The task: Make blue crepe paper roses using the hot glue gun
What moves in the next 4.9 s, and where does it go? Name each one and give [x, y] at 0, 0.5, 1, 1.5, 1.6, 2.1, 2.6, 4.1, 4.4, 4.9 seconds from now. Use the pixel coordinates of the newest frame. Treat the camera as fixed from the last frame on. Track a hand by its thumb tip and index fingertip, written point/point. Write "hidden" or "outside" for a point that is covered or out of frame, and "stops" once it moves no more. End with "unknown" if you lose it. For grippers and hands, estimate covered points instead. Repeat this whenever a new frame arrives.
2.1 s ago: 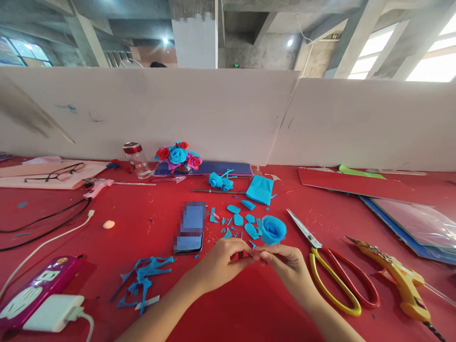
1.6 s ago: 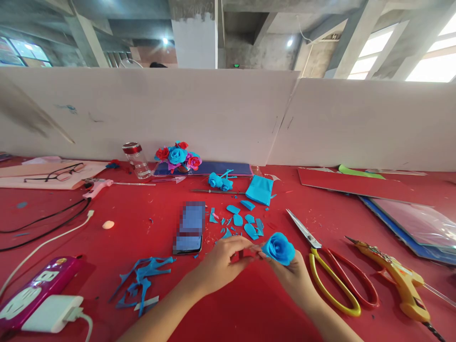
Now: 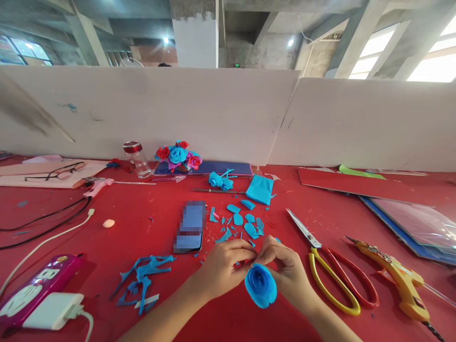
blue crepe paper rose on wire stem: [261, 285] [266, 287] [258, 275] [264, 281] [271, 287] [269, 285] [272, 290] [264, 277] [266, 280] [257, 274]

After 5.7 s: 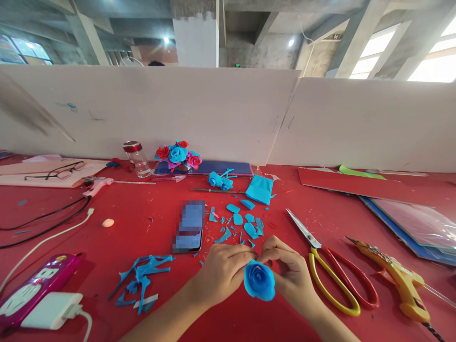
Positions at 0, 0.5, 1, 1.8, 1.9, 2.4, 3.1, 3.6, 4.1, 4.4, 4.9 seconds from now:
blue crepe paper rose on wire stem: [259, 280] [257, 264] [244, 230] [250, 225] [248, 225] [250, 224] [263, 215] [289, 209] [256, 218] [254, 220] [252, 224]
left hand: [250, 262]/[258, 268] [248, 259]/[254, 268] [260, 261]/[252, 272] [244, 236]/[241, 234] [245, 238]/[243, 236] [249, 247]/[248, 252] [251, 257]/[258, 261] [256, 264]/[265, 264] [240, 232]/[244, 227] [243, 234]/[244, 240] [252, 241]/[251, 239]
right hand: [257, 265]/[258, 267] [256, 262]/[259, 265] [255, 253]/[255, 255] [256, 246]/[257, 255] [255, 247]/[256, 256] [255, 247]/[256, 256] [266, 239]/[264, 245] [288, 230]/[290, 236] [265, 239]/[267, 250] [263, 241]/[264, 251] [258, 245]/[259, 254]

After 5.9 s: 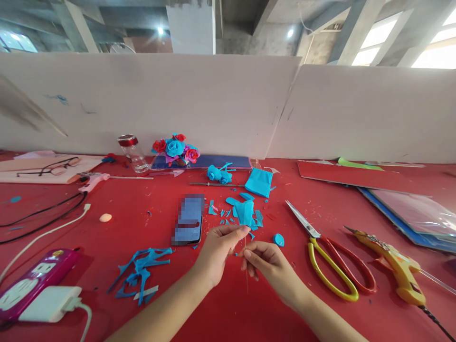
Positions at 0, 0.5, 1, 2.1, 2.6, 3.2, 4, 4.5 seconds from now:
blue crepe paper rose on wire stem: [245, 213] [252, 210] [257, 208] [289, 206] [284, 208] [299, 204] [254, 218] [248, 217]
left hand: [248, 228]/[243, 241] [253, 233]/[253, 234] [254, 236]/[253, 249] [267, 265]/[265, 271] [266, 260]/[262, 268] [258, 247]/[259, 251] [253, 234]/[253, 237] [249, 231]/[248, 235]
right hand: [243, 248]/[241, 264] [246, 245]/[244, 261] [249, 243]/[246, 257] [280, 223]/[278, 224] [276, 226]/[274, 228] [287, 220]/[286, 222] [252, 238]/[251, 250] [247, 242]/[248, 256]

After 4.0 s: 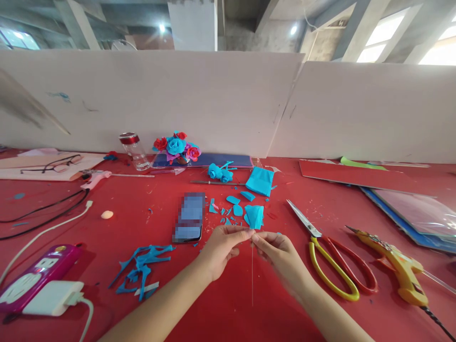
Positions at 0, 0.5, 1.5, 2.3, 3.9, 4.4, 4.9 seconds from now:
blue crepe paper rose on wire stem: [254, 217] [249, 216] [247, 186] [243, 179] [261, 216] [267, 225] [270, 232]
yellow hot glue gun: [395, 260] [395, 260] [395, 260] [395, 260] hidden [397, 261] [319, 258]
left hand: [254, 232]/[253, 236] [250, 229]/[248, 234] [254, 230]/[251, 237] [249, 225]/[247, 233] [249, 232]/[248, 241] [246, 234]/[250, 242] [249, 241]/[252, 250]

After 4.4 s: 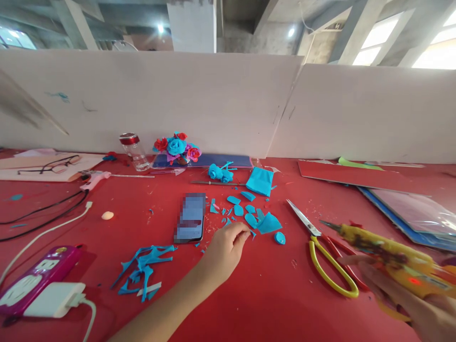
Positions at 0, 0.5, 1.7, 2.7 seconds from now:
blue crepe paper rose on wire stem: [269, 224] [271, 231] [270, 234] [271, 229]
yellow hot glue gun: [395, 258] [319, 257] [320, 257] [320, 266]
right hand: [361, 273]/[359, 274] [306, 265]/[320, 275] [307, 267]/[320, 270] [304, 266]/[311, 276]

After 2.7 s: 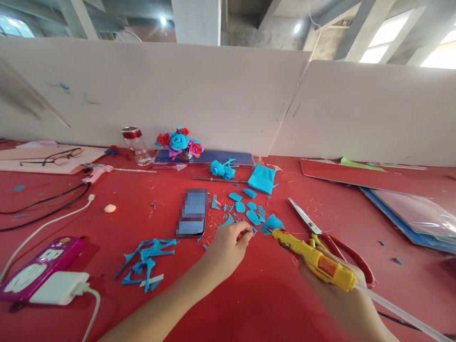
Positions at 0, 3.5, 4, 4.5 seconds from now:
blue crepe paper rose on wire stem: [273, 225] [238, 192] [237, 189] [242, 193]
yellow hot glue gun: [321, 262] [380, 241] stops
left hand: [251, 233]/[252, 241] [229, 206]/[230, 207] [228, 204]/[229, 205] [232, 206]/[233, 207]
right hand: [305, 262]/[311, 272] [275, 196]/[273, 202] [250, 196]/[251, 192] [259, 200]/[249, 194]

